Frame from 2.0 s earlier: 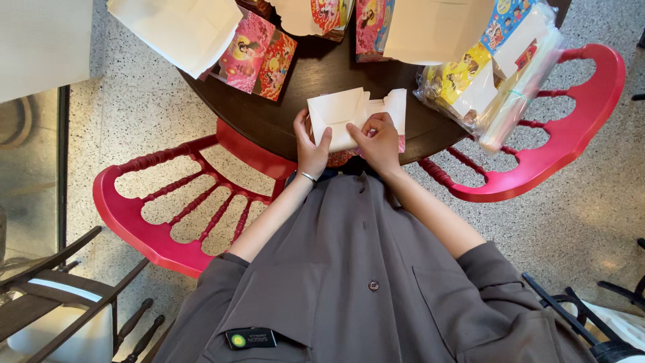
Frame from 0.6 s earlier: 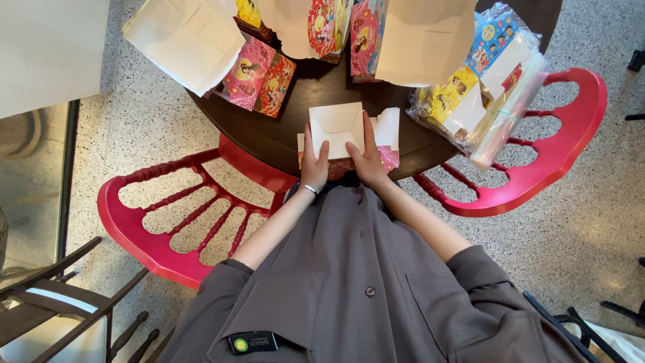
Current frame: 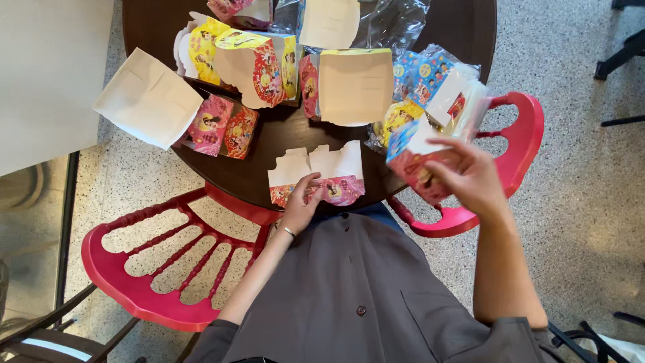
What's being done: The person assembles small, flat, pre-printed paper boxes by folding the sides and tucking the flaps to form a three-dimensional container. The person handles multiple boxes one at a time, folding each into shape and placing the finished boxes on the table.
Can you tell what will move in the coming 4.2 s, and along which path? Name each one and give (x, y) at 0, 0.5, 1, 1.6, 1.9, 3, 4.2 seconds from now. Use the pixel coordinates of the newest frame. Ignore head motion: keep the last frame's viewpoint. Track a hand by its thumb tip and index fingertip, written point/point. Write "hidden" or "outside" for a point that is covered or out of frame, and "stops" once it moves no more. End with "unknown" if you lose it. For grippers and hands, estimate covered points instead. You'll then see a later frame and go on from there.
blue and pink printed paper box: (423, 159) (328, 26) hidden hidden hidden hidden hidden
yellow, blue and pink printed paper box: (319, 175) (319, 175) (319, 175) (320, 161) (323, 166) (314, 171) (283, 163)
left hand: (322, 192)/(319, 176) (292, 183)/(288, 174) (313, 209)/(295, 166) (307, 203)/(301, 167) (310, 193)/(294, 156) (321, 193)/(309, 177) (288, 159)/(287, 155)
right hand: (429, 167)/(430, 145) (340, 17)/(332, 12) (425, 4)/(422, 9) (337, 186)/(342, 154) (344, 184)/(342, 171) (343, 184)/(333, 164) (300, 153)/(295, 111)

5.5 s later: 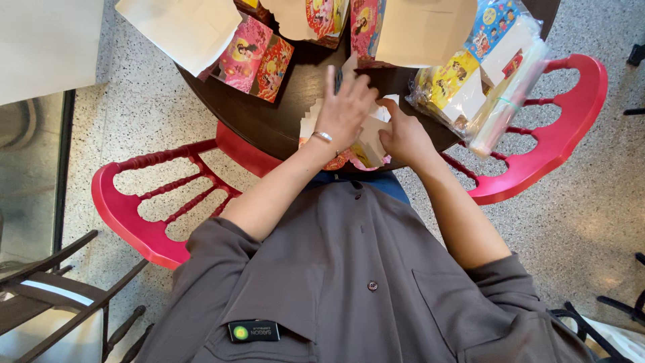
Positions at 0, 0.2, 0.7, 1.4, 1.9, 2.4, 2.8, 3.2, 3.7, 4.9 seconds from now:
yellow, blue and pink printed paper box: (365, 126) (358, 119) (360, 140) (346, 143) (346, 145) (346, 142) (345, 138) (347, 137) (347, 136) (346, 124)
left hand: (357, 126)/(368, 97) (361, 131)/(328, 79) (329, 140)/(342, 103) (314, 158)/(328, 141) (328, 154)/(330, 137) (333, 150)/(331, 140) (343, 145)/(299, 124) (343, 141)/(305, 123) (341, 142)/(304, 120) (339, 143)/(339, 154)
right hand: (380, 135)/(382, 103) (370, 145)/(378, 99) (383, 153)/(403, 114) (380, 137)/(360, 124) (384, 137)/(355, 124) (368, 138)/(364, 125) (362, 138)/(360, 96) (364, 127)/(360, 96) (364, 134)/(354, 99) (360, 131)/(365, 138)

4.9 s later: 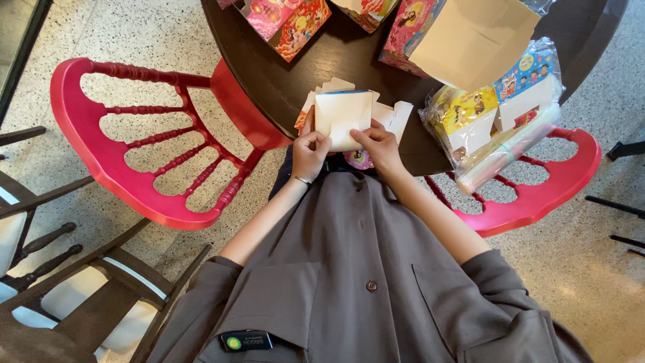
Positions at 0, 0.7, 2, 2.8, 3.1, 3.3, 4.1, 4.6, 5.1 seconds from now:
yellow, blue and pink printed paper box: (343, 120) (341, 119) (351, 112) (345, 115) (350, 109) (348, 109) (339, 112) (343, 123) (343, 127)
left hand: (330, 136)/(326, 147) (332, 125)/(308, 109) (333, 123)/(318, 96) (337, 122)/(315, 92) (338, 122)/(318, 94) (336, 129)/(316, 96) (325, 120)/(303, 98) (314, 134)/(296, 115) (323, 128)/(319, 114)
right hand: (354, 132)/(356, 140) (349, 130)/(362, 138) (361, 116)/(383, 90) (355, 120)/(374, 97) (363, 116)/(378, 96) (363, 120)/(378, 98) (357, 118)/(368, 105) (371, 109)/(368, 106) (373, 127)/(380, 119)

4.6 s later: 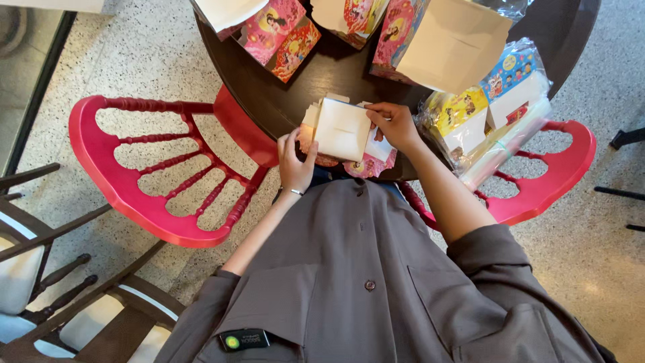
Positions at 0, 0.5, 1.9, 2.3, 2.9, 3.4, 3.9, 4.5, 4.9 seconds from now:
yellow, blue and pink printed paper box: (342, 129) (342, 133) (357, 116) (349, 124) (353, 124) (338, 150) (342, 158) (340, 155) (353, 122)
left hand: (314, 142)/(296, 125) (322, 136)/(318, 122) (343, 133)/(331, 113) (342, 137)/(323, 95) (345, 131)/(322, 95) (334, 134)/(335, 121) (340, 144)/(345, 133) (337, 164)/(307, 119) (330, 140)/(311, 104)
right hand: (368, 113)/(364, 111) (370, 130)/(377, 122) (374, 137)/(389, 115) (364, 138)/(380, 115) (372, 132)/(383, 112) (367, 151)/(365, 140) (355, 138)/(351, 133) (356, 156)/(370, 122) (371, 120)/(386, 96)

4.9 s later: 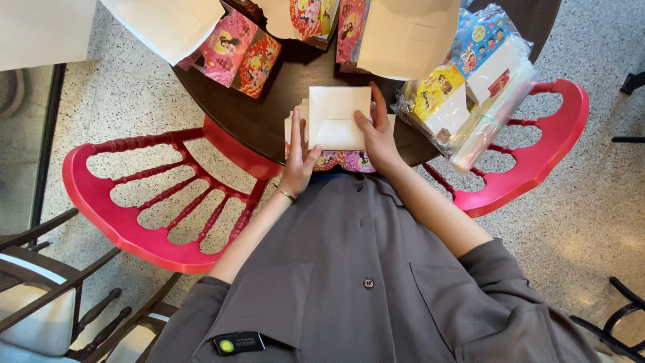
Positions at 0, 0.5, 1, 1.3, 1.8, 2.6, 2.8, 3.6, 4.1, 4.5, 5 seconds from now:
yellow, blue and pink printed paper box: (340, 118) (334, 147) (353, 161) (358, 159) (358, 141) (353, 147) (352, 146) (408, 153) (571, 8) outside hidden
left hand: (319, 141)/(294, 108) (310, 145)/(310, 125) (334, 145)/(341, 127) (341, 142)/(342, 123) (338, 152)/(327, 124) (334, 141)/(329, 118) (337, 137)/(331, 116) (386, 170)/(381, 131) (367, 135)/(369, 128) (360, 148)/(358, 138) (348, 167)/(343, 119)
right hand: (357, 113)/(369, 85) (364, 138)/(367, 136) (357, 136)/(355, 127) (365, 137)/(364, 131) (379, 129)/(378, 120) (367, 135)/(368, 126) (365, 135)/(365, 126) (434, 155)/(433, 129) (575, 23)/(577, 21) (548, 21)/(550, 15) (388, 152)/(394, 116)

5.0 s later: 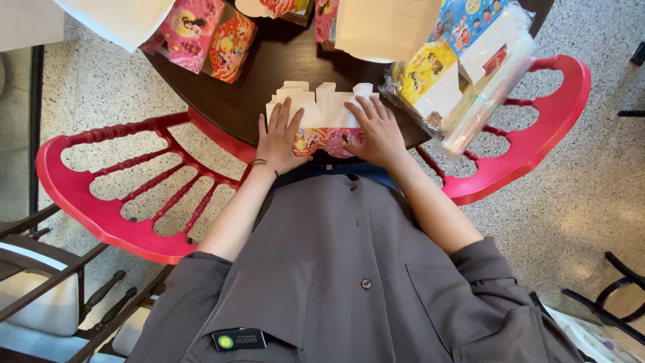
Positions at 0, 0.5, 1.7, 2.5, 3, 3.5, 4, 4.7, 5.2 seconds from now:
pink and red printed paper box: (324, 121) (315, 124) (316, 141) (318, 129) (328, 128) (314, 122) (304, 114) (305, 128) (303, 130)
left hand: (310, 158)/(300, 108) (300, 153)/(295, 106) (314, 157)/(316, 147) (292, 117)/(266, 89) (294, 139)/(301, 113) (307, 137)/(306, 107) (270, 116)/(259, 90) (277, 142)/(275, 102) (268, 136)/(284, 118)
right hand: (345, 143)/(349, 105) (339, 144)/(337, 112) (338, 138)/(344, 129) (360, 133)/(367, 132) (350, 134)/(349, 123) (318, 150)/(322, 118) (334, 124)/(329, 101) (335, 138)/(336, 92) (346, 128)/(322, 122)

